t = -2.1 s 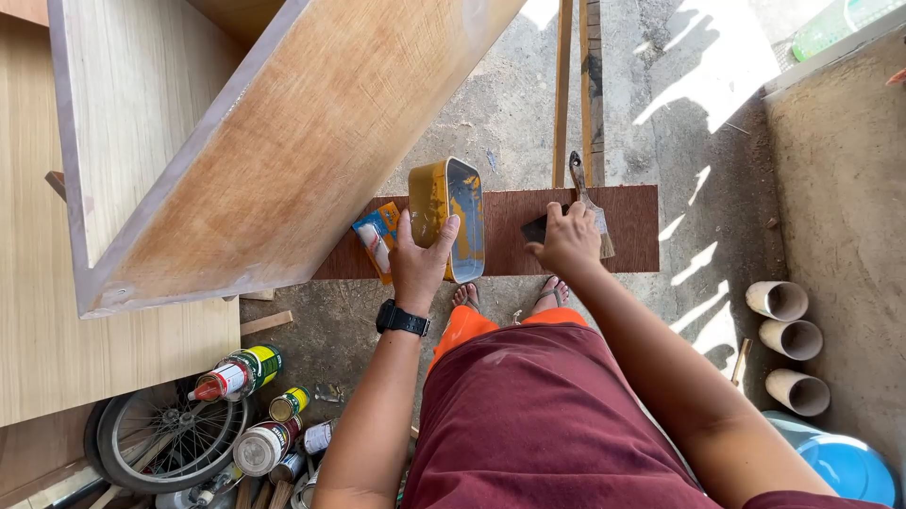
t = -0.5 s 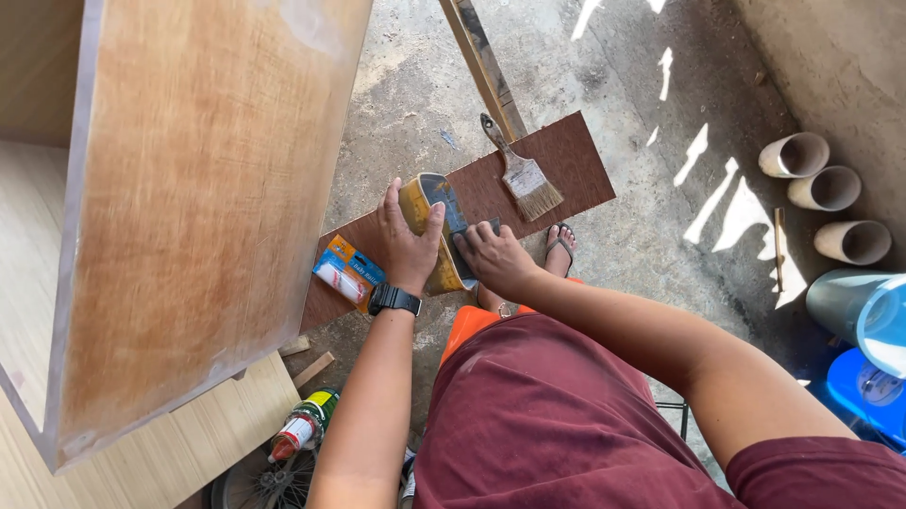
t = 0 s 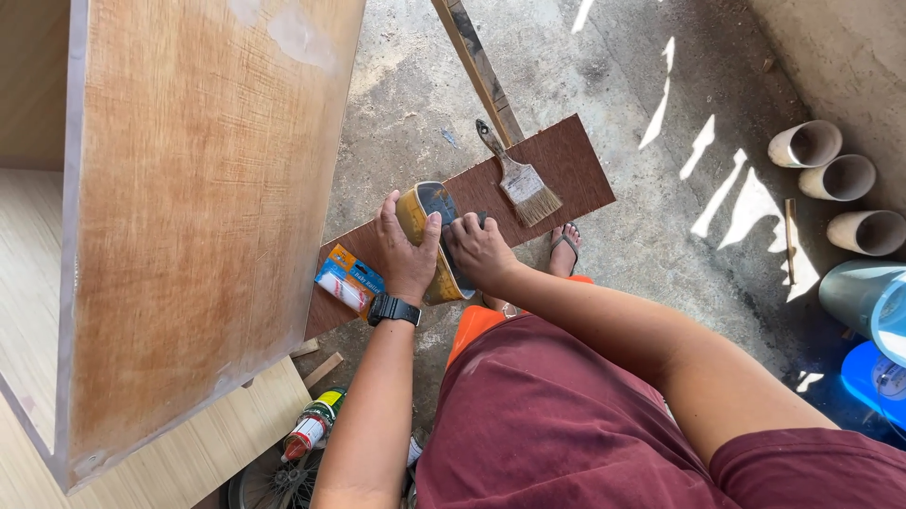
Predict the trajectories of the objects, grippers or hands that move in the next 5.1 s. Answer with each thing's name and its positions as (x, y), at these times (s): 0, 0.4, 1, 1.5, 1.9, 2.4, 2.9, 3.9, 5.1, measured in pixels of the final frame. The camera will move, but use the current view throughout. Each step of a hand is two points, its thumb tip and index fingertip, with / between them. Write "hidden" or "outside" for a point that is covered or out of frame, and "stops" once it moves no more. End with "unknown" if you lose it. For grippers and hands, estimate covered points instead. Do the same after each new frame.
yellow-stained plastic container: (433, 240) (431, 239) (432, 238) (434, 236) (429, 232) (394, 277) (409, 270) (396, 236) (386, 249)
dark square scraper: (466, 230) (459, 225) (454, 214) (452, 209) (459, 207) (462, 226) stops
left hand: (436, 215)/(395, 191) (434, 215)/(395, 191) (433, 214)/(397, 189) (429, 208)/(389, 185) (416, 196)/(381, 180) (367, 228)/(360, 214) (330, 220)/(360, 202) (417, 268)/(371, 236) (407, 277)/(363, 252)
right hand: (460, 246)/(450, 227) (452, 243)/(446, 227) (444, 232)/(444, 220) (450, 220)/(434, 204) (475, 210)/(454, 187) (467, 236)/(447, 215) (440, 254)/(436, 242) (440, 239)/(440, 236) (439, 230)/(446, 229)

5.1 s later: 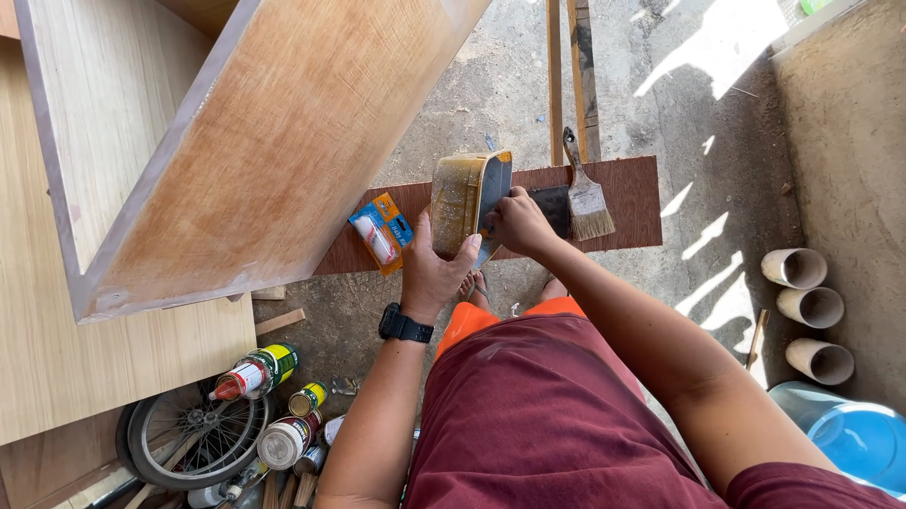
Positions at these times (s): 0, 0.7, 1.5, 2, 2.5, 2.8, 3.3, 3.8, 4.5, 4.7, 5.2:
yellow-stained plastic container: (469, 205) (458, 216) (450, 206) (452, 209) (475, 142) (498, 143) (486, 169) (456, 176) (445, 215) (448, 216) (439, 216)
left hand: (481, 239)/(442, 201) (469, 239)/(437, 212) (457, 223)/(430, 209) (463, 226)/(434, 209) (487, 218)/(451, 164) (490, 204)/(508, 175) (485, 257)/(470, 188) (472, 218)/(433, 168) (445, 222)/(425, 204) (449, 225)/(428, 205) (441, 225)/(419, 212)
right hand: (490, 215)/(495, 217) (517, 181)/(518, 186) (508, 137)/(509, 110) (525, 214)/(523, 198) (519, 195)/(524, 185) (526, 156)/(540, 143) (508, 177)/(537, 175) (550, 162)/(539, 164) (538, 219)/(539, 184) (535, 217)/(541, 184) (531, 209)/(535, 184)

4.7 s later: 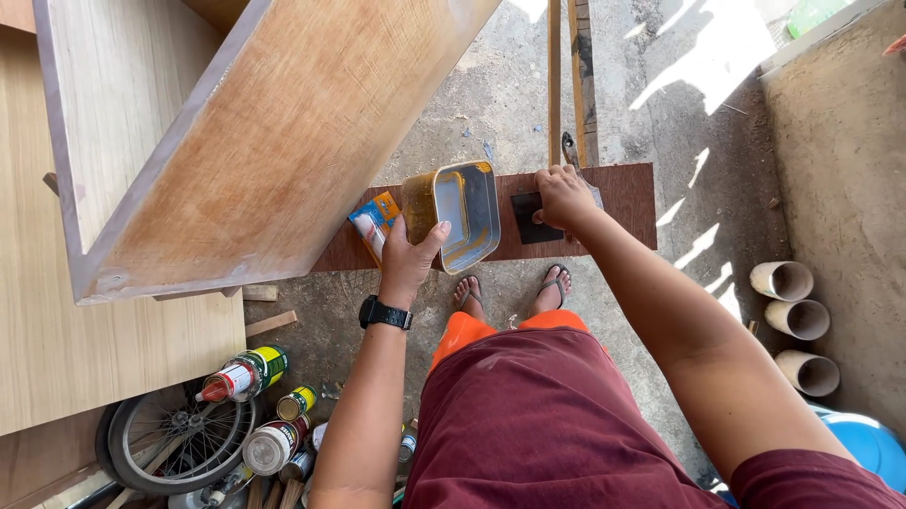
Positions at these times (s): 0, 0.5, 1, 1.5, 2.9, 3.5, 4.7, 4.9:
yellow-stained plastic container: (452, 215) (443, 215) (434, 207) (423, 197) (422, 191) (418, 198) (422, 200) (422, 205)
dark square scraper: (535, 218) (532, 217) (528, 234) (525, 254) (513, 243) (517, 217) (537, 169) (518, 171)
left hand: (453, 224)/(432, 204) (445, 223)/(423, 210) (431, 218)/(411, 201) (422, 210)/(398, 190) (417, 202)/(392, 180) (413, 207)/(389, 186) (416, 213)/(394, 191) (413, 218)/(392, 197)
right hand: (534, 221)/(541, 189) (531, 213)/(535, 189) (527, 268)/(519, 230) (537, 276)/(511, 247) (534, 257)/(501, 233) (527, 233)/(514, 208) (534, 178)/(530, 166) (537, 189)/(523, 165)

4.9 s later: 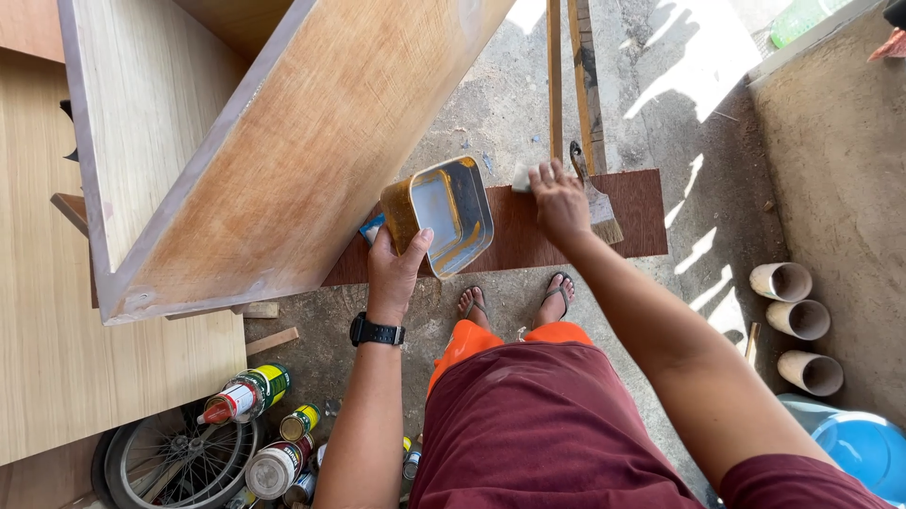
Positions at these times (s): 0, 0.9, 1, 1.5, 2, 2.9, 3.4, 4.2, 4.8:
yellow-stained plastic container: (439, 215) (458, 208) (460, 207) (479, 200) (485, 222) (495, 222) stops
dark square scraper: (527, 180) (543, 251) (540, 249) (524, 258) (506, 269) (521, 253) (521, 243) (522, 229) (522, 212)
left hand: (431, 229)/(408, 209) (461, 225)/(436, 200) (466, 225)/(440, 200) (488, 237)/(457, 202) (504, 287)/(444, 229) (515, 220)/(497, 168) stops
right hand: (546, 197)/(531, 174) (554, 260)/(550, 260) (551, 252)/(550, 255) (552, 247)/(553, 247) (524, 283)/(503, 267) (508, 276)/(501, 255) (506, 265)/(502, 246) (501, 245)/(500, 233) (496, 229)/(498, 209)

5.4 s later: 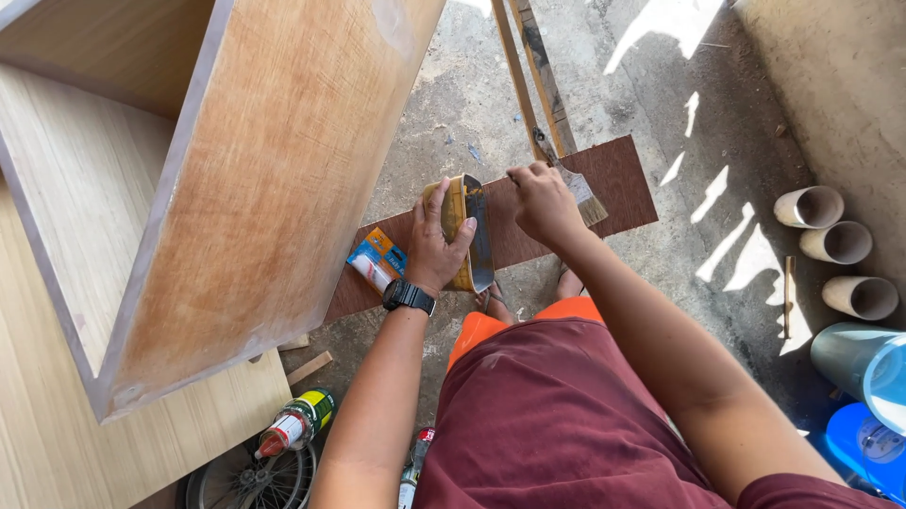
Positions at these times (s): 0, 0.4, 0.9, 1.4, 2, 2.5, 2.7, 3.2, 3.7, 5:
yellow-stained plastic container: (460, 233) (460, 230) (464, 230) (461, 226) (458, 227) (464, 227) (462, 226) (460, 223) (439, 197) (474, 217)
dark square scraper: (510, 177) (505, 263) (500, 257) (496, 236) (488, 206) (487, 193) (486, 190) (515, 190) (529, 205) (563, 198)
left hand: (472, 219)/(447, 177) (473, 217)/(442, 178) (477, 218)/(444, 177) (475, 218)/(443, 176) (469, 217)/(440, 176) (471, 216)/(443, 175) (469, 213)/(440, 172) (465, 207)/(436, 165) (452, 234)/(486, 194) (441, 215)/(410, 195)
right hand: (520, 190)/(511, 174) (520, 270)/(500, 255) (509, 263)/(493, 252) (498, 254)/(484, 237) (486, 223)/(475, 209) (484, 213)/(469, 193) (486, 207)/(467, 190) (513, 192)/(522, 178) (528, 204)/(534, 198) (563, 195)/(561, 190)

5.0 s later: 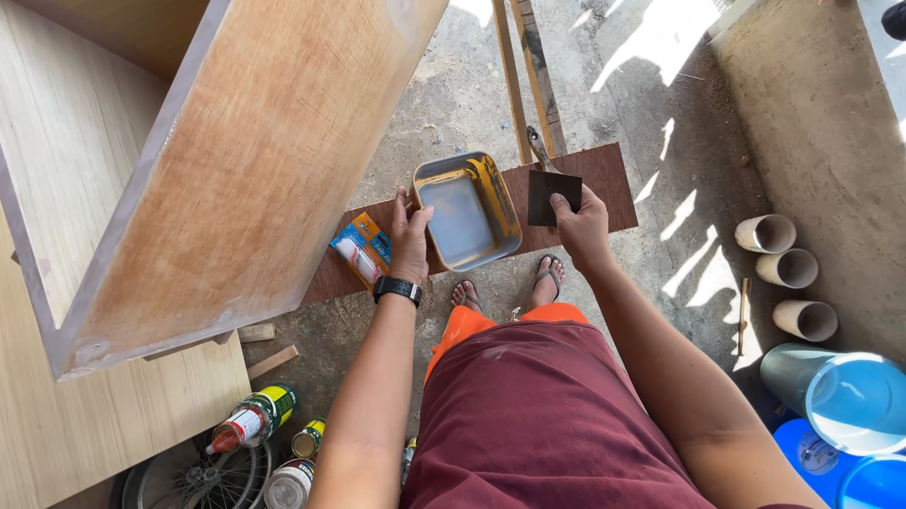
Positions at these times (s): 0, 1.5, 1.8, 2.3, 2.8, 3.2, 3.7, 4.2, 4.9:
dark square scraper: (553, 198) (475, 203) (479, 207) (478, 202) (471, 199) (472, 208) (469, 222) (476, 210) (473, 216)
left hand: (434, 205)/(403, 183) (462, 191)/(425, 152) stops
right hand: (554, 195)/(552, 190) (482, 203)/(491, 198) (483, 200)/(496, 194) (481, 197)/(495, 190) (474, 193)/(482, 184) (475, 202)/(482, 190) (470, 213)/(476, 200) (479, 201)/(486, 192) (474, 205)/(480, 195)

